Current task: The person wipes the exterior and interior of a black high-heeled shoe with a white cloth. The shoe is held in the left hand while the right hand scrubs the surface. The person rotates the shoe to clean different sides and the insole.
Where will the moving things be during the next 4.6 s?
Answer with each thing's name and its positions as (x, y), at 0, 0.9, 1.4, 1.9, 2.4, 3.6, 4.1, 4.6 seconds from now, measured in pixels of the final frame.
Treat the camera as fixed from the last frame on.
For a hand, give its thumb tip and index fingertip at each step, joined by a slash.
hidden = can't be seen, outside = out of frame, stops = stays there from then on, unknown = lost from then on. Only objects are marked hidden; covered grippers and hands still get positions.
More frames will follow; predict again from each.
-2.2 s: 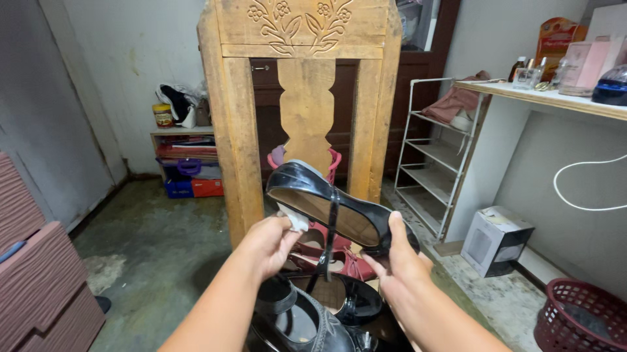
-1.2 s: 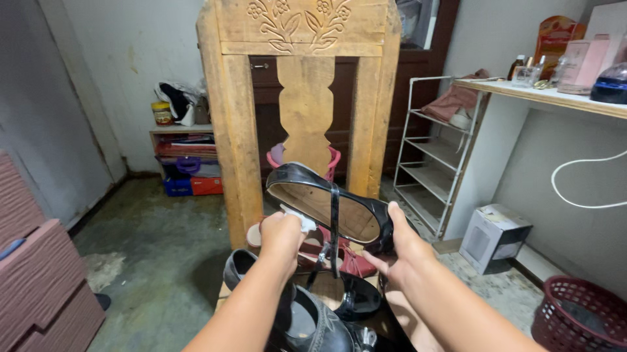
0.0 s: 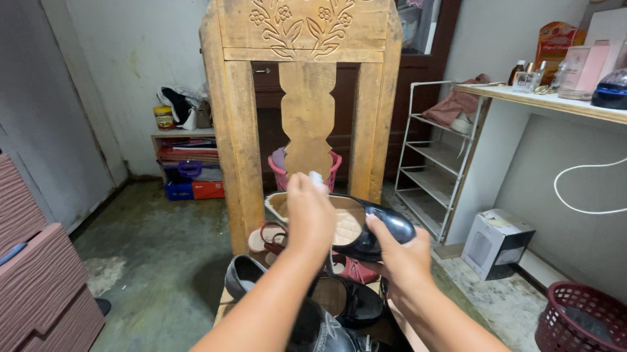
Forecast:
glossy black strap shoe: (345, 225) (349, 233) (325, 253) (319, 265) (322, 267) (315, 267) (316, 273) (316, 278)
white cloth: (316, 181) (327, 207) (331, 234) (319, 246) (332, 240) (333, 236) (310, 252) (313, 250)
left hand: (322, 185)/(312, 182) (330, 205)/(329, 209) (333, 245)/(330, 227) (330, 271)/(318, 221) (319, 258)/(317, 236) (328, 281)/(325, 245) (324, 276)/(326, 251) (319, 276)/(325, 245)
right hand: (370, 219)/(373, 222) (372, 223)/(405, 228) (330, 236)/(340, 218) (327, 254)/(325, 248) (339, 232)/(360, 225) (331, 236)/(333, 226) (327, 259)/(313, 248) (316, 255)/(311, 240)

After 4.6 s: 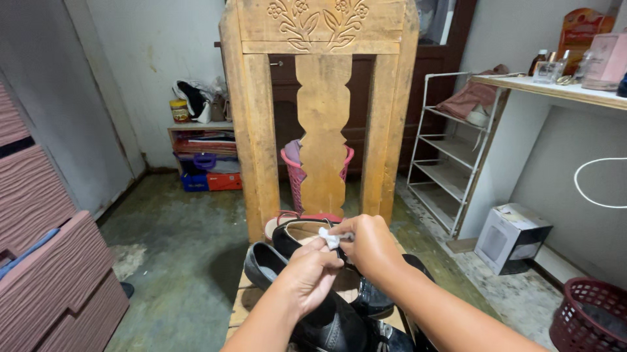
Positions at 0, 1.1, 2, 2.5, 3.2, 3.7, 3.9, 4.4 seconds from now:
white cloth: (331, 239) (342, 234) (335, 234) (334, 228) (330, 239) (333, 231) stops
left hand: (337, 264)/(342, 235) (344, 274)/(341, 248) (341, 254)/(343, 239) (343, 250)/(343, 229) (337, 255)/(337, 232) (340, 246)/(340, 225) (343, 248)/(341, 224) (341, 256)/(346, 230)
right hand: (334, 243)/(329, 229) (345, 240)/(344, 229) (338, 248)/(334, 240) (342, 234)/(334, 223) (338, 250)/(335, 238) (336, 242)/(334, 233) (341, 235)/(337, 222) (342, 237)/(338, 225)

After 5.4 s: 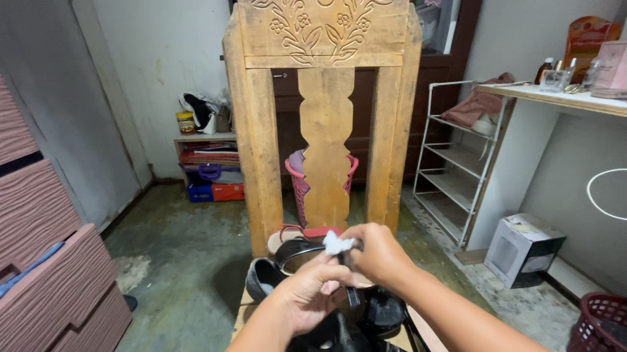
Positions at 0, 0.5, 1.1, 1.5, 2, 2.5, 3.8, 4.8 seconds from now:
white cloth: (338, 244) (338, 243) (334, 265) (339, 262) (347, 264) (351, 267) (342, 229) (346, 233)
left hand: (353, 284)/(356, 250) (344, 289)/(355, 244) (326, 241)/(339, 232) (327, 242)/(338, 230) (326, 245)/(339, 236) (327, 244)/(338, 235) (340, 238)/(352, 234) (368, 289)/(362, 248)
right hand: (349, 253)/(341, 240) (344, 251)/(339, 240) (341, 281)/(334, 266) (344, 275)/(347, 265) (341, 272)/(346, 266) (349, 277)/(347, 264) (340, 239)/(351, 235) (347, 243)/(358, 236)

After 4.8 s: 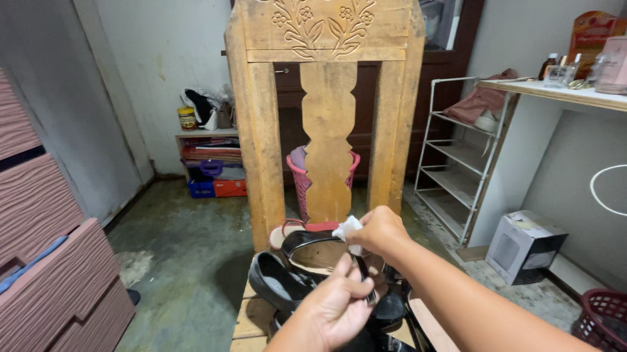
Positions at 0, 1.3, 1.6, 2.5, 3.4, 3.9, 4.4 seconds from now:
glossy black strap shoe: (343, 272) (344, 272) (344, 271) (349, 226) (358, 241) (354, 237) (353, 233)
white cloth: (349, 231) (350, 233) (362, 229) (365, 206) (380, 227) (375, 225) (367, 209)
left hand: (370, 286)/(364, 246) (365, 274)/(363, 238) (365, 283)/(365, 246) (310, 195)/(347, 205) (324, 216)/(363, 232) (324, 212)/(367, 227) (328, 208)/(378, 216)
right hand: (349, 241)/(360, 234) (346, 241)/(353, 240) (355, 231)/(359, 236) (358, 204)/(361, 201) (376, 230)/(374, 223) (374, 230)/(372, 224) (368, 216)/(367, 205)

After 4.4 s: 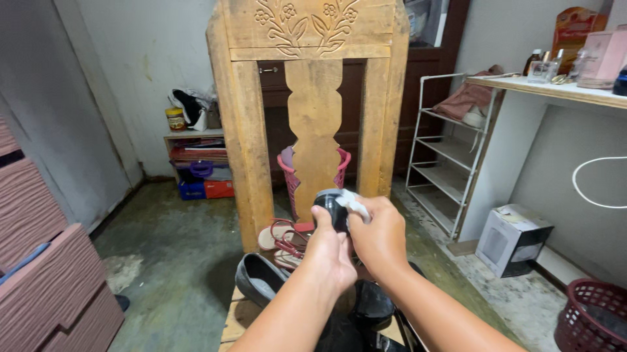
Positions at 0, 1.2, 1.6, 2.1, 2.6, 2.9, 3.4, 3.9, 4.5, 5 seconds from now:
white cloth: (353, 204) (362, 223) (355, 210) (357, 207) (359, 211) (363, 219) (366, 224) (362, 216) (361, 231) (362, 240)
left hand: (314, 205)/(365, 211) (315, 212)/(359, 219) (322, 211)/(364, 220) (321, 208)/(367, 216) (320, 209)/(356, 219) (318, 208)/(364, 218) (317, 203)/(359, 215) (319, 206)/(360, 218) (310, 214)/(354, 228) (303, 209)/(343, 228)
right hand: (354, 211)/(353, 200) (363, 229)/(356, 220) (356, 213)/(357, 211) (358, 209)/(356, 203) (358, 216)/(354, 202) (361, 222)/(355, 220) (365, 231)/(357, 222) (366, 228)/(356, 223) (362, 240)/(353, 233) (369, 250)/(362, 237)

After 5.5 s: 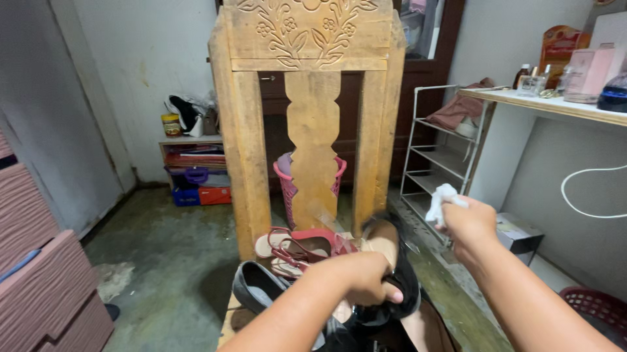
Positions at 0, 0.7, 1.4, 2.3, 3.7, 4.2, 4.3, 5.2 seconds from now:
glossy black strap shoe: (390, 266) (410, 295) (408, 301) (414, 313) stops
white cloth: (442, 203) (418, 273) (406, 277) (404, 271) (410, 269) (400, 255) (399, 253) (394, 249)
black shoe with textured toe: (343, 310) (343, 310) (343, 310) (346, 312) (346, 269) (347, 241) (349, 232) (345, 242)
gray-black matte strap shoe: (285, 312) (285, 312) (285, 312) (285, 312) (289, 311) (294, 315) (301, 315) (307, 300)
left hand: (401, 301)/(382, 282) outside/(442, 339) (433, 342)/(413, 332) (363, 306)/(358, 278) (359, 280)/(341, 265) (362, 226)/(358, 226) (352, 204)/(356, 211) (309, 199)/(342, 203)
right hand: (443, 208)/(439, 201) (416, 281)/(417, 277) (412, 286)/(410, 282) (402, 280)/(404, 279) (407, 270)/(403, 267) (401, 254)/(396, 251) (399, 253)/(396, 250) (390, 254)/(388, 249)

